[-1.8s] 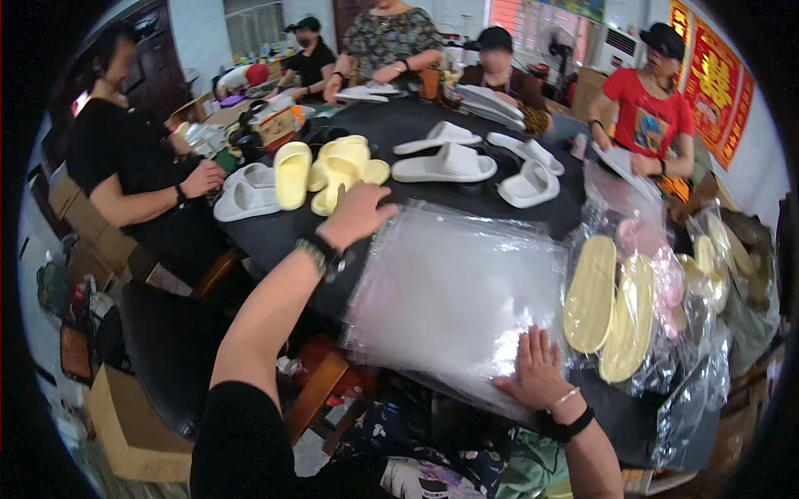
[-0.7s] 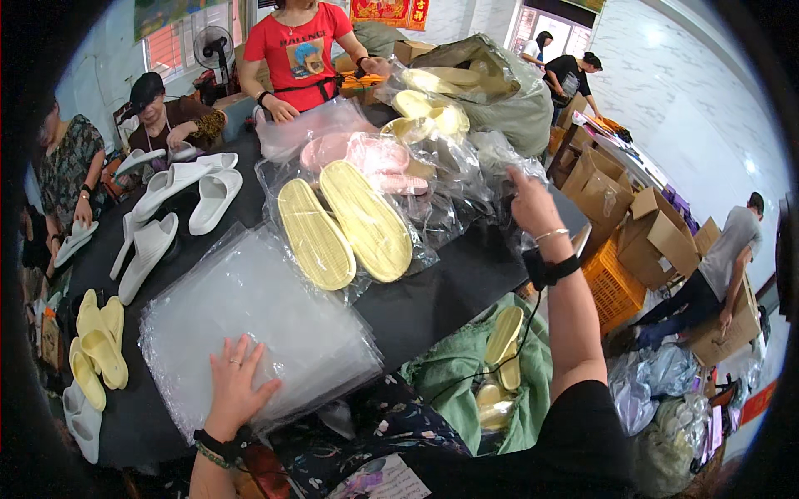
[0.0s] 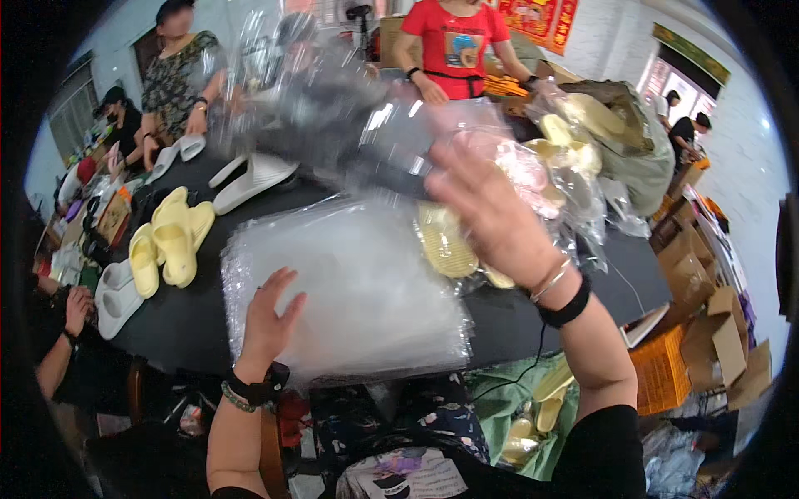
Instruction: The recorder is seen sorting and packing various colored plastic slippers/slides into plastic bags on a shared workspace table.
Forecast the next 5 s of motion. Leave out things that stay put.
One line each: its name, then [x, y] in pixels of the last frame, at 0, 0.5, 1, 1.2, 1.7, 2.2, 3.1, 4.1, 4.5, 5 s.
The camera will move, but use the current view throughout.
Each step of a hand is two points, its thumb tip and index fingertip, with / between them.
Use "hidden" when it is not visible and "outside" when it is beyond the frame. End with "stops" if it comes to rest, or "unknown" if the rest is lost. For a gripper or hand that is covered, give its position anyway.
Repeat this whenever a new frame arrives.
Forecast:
pair of black slippers: [337, 125] [303, 267] [303, 267] [314, 271] [321, 273] [324, 264] [331, 262] [188, 302] [265, 258] [272, 189]
clear plastic bag: [327, 112] [303, 266] [303, 266] [314, 269] [318, 269] [316, 267] [324, 265] [329, 284] stops
left hand: [301, 303]/[292, 279] [187, 285]/[185, 273] [234, 257]/[211, 249] [231, 241]/[228, 252] [238, 226]/[239, 238] [219, 260]/[236, 257] [308, 294]/[316, 242] [169, 296]/[167, 286] [233, 249]/[223, 248] [230, 189]/[220, 187]
right hand: [471, 212]/[434, 180] [420, 287]/[410, 254] [429, 291]/[421, 255] [434, 287]/[423, 258] [388, 218]/[395, 207] [392, 237]/[386, 176] [436, 301]/[399, 230] [425, 299]/[395, 228] [407, 352]/[401, 304] [399, 366]/[393, 313]

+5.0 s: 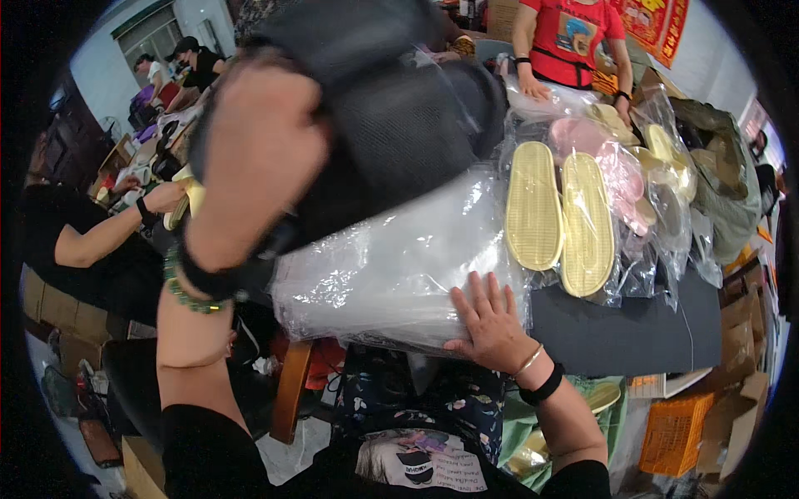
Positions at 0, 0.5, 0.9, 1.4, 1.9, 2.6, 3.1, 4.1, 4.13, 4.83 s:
pair of black slippers: [356, 125] [394, 243] [316, 211] [251, 125] [258, 128] stops
pair of yellow slippers: [561, 216] [561, 216] [561, 216] [561, 216] [561, 216] [561, 216] [566, 201] [383, 229] [384, 232] [393, 219]
clear plastic bag: [561, 220] [561, 220] [561, 220] [561, 220] [561, 220] [561, 220] [566, 204] [380, 231] [381, 233] [396, 223]
left hand: [313, 123]/[302, 120] [409, 231]/[395, 225] [319, 194]/[316, 189] [291, 149]/[284, 137] [408, 357]/[422, 302] [395, 337]/[421, 288] [398, 338]/[420, 290] [319, 252]/[309, 229] [317, 256]/[305, 232] [456, 328]/[477, 307]
right hand: [448, 345]/[459, 289] [450, 346]/[461, 291] [456, 347]/[468, 292] [451, 347]/[463, 292] [449, 343]/[458, 287] [560, 275]/[539, 237] [566, 240]/[558, 213] [477, 221]/[485, 209] [473, 231]/[481, 220] [502, 167]/[511, 146]

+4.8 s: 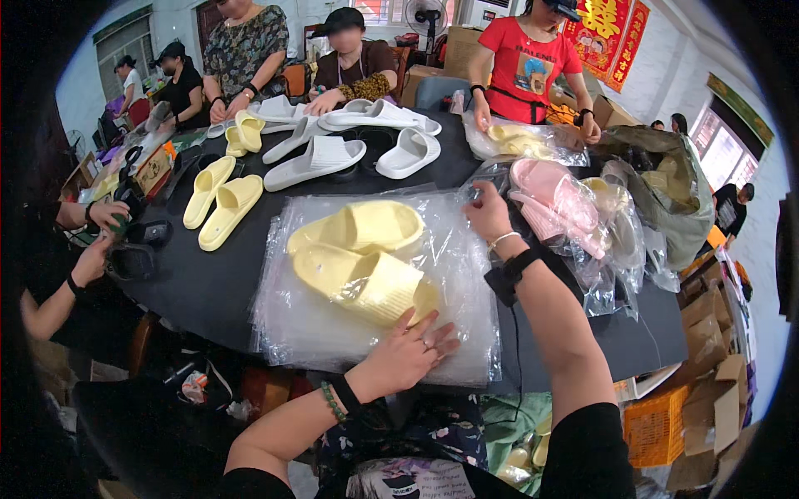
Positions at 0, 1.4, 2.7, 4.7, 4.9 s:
pair of yellow slippers: [365, 261] [367, 268] [380, 268] [221, 168] [236, 187]
clear plastic bag: [368, 264] [368, 272] [374, 269] [373, 283] [373, 283]
left hand: [434, 361]/[453, 339] [259, 220]/[297, 252] [380, 277]/[363, 262] [257, 163]/[245, 155] [258, 189]/[252, 177]
right hand: [465, 206]/[474, 186] [467, 330]/[450, 250] unknown

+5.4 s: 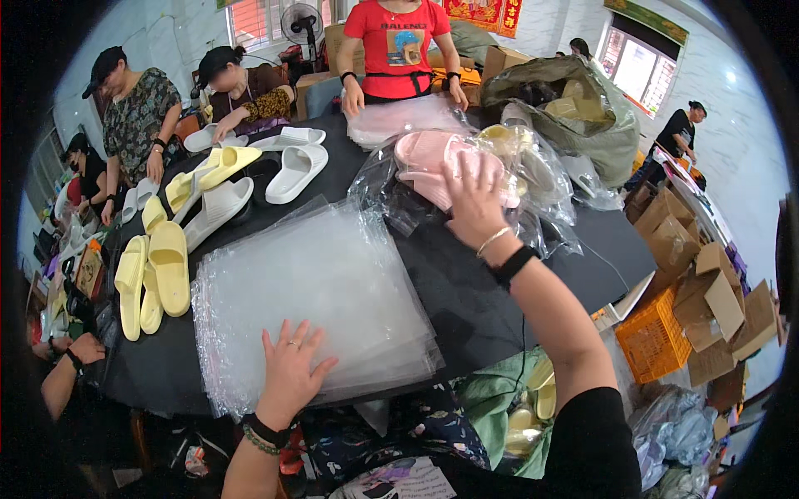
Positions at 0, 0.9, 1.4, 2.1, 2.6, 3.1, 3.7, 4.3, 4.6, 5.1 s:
pair of pink slippers: [452, 168] [360, 206] [291, 288] [292, 287] [286, 287] [290, 308] [295, 311] [285, 317] [287, 321] [297, 311]
clear plastic bag: [454, 173] [350, 205] [281, 297] [273, 298] [272, 304] [280, 308] [279, 314] [268, 320] [265, 327] [270, 319]
left hand: [334, 361]/[318, 332] [288, 305]/[314, 284] [249, 299]/[290, 286] [171, 345]/[205, 313] [230, 329]/[211, 308] [213, 275]/[209, 257] [193, 347]/[207, 337] [172, 353]/[177, 341] [202, 377]/[197, 366] [198, 395]/[196, 382]
right hand: [452, 216]/[448, 168] [448, 100]/[414, 96] [351, 255]/[352, 242] [318, 334]/[314, 245] [339, 292]/[321, 234] [308, 389]/[273, 356] [353, 262]/[363, 246] [352, 235]/[356, 232] [333, 237]/[342, 228] [346, 218]/[346, 212]

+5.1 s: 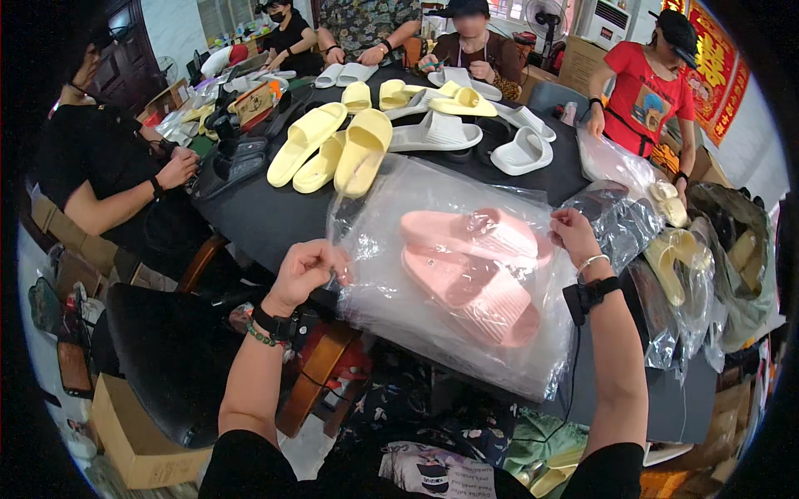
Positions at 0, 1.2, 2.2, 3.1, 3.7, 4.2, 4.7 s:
pair of pink slippers: [474, 272] [480, 267] [488, 267] [480, 266] [280, 193] [481, 277] [407, 224]
clear plastic bag: [447, 262] [464, 257] [473, 259] [472, 258] [466, 269] [474, 274] [474, 274]
left hand: [325, 279]/[335, 267] [372, 198]/[370, 193] [405, 214]/[414, 209] [472, 252]/[468, 242] [281, 170]/[269, 163] [485, 267]/[474, 257] [392, 202]/[378, 203]
right hand: [548, 222]/[549, 217] [540, 302]/[542, 256] [545, 309]/[542, 260] [538, 312]/[536, 261] [538, 306]/[542, 262] [489, 363]/[514, 314] unknown

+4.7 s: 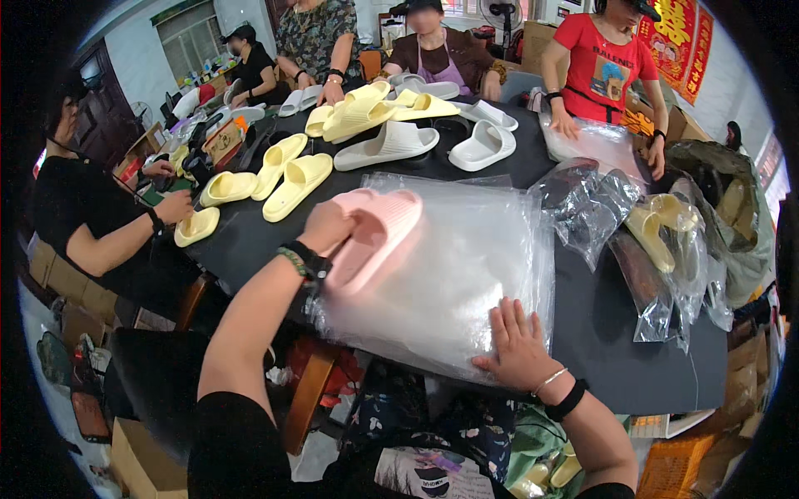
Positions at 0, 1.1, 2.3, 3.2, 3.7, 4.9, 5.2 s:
pair of pink slippers: [371, 237] [257, 175] stops
stack of clear plastic bags: [437, 279] [440, 276] [441, 280] [444, 277] [440, 208] [457, 158] [450, 236]
left hand: [354, 219]/[342, 221] [354, 222]/[343, 225] [363, 254]/[342, 229] [365, 259]/[338, 221] [333, 218]/[326, 199] [289, 184]/[286, 171] [340, 208]/[337, 189]

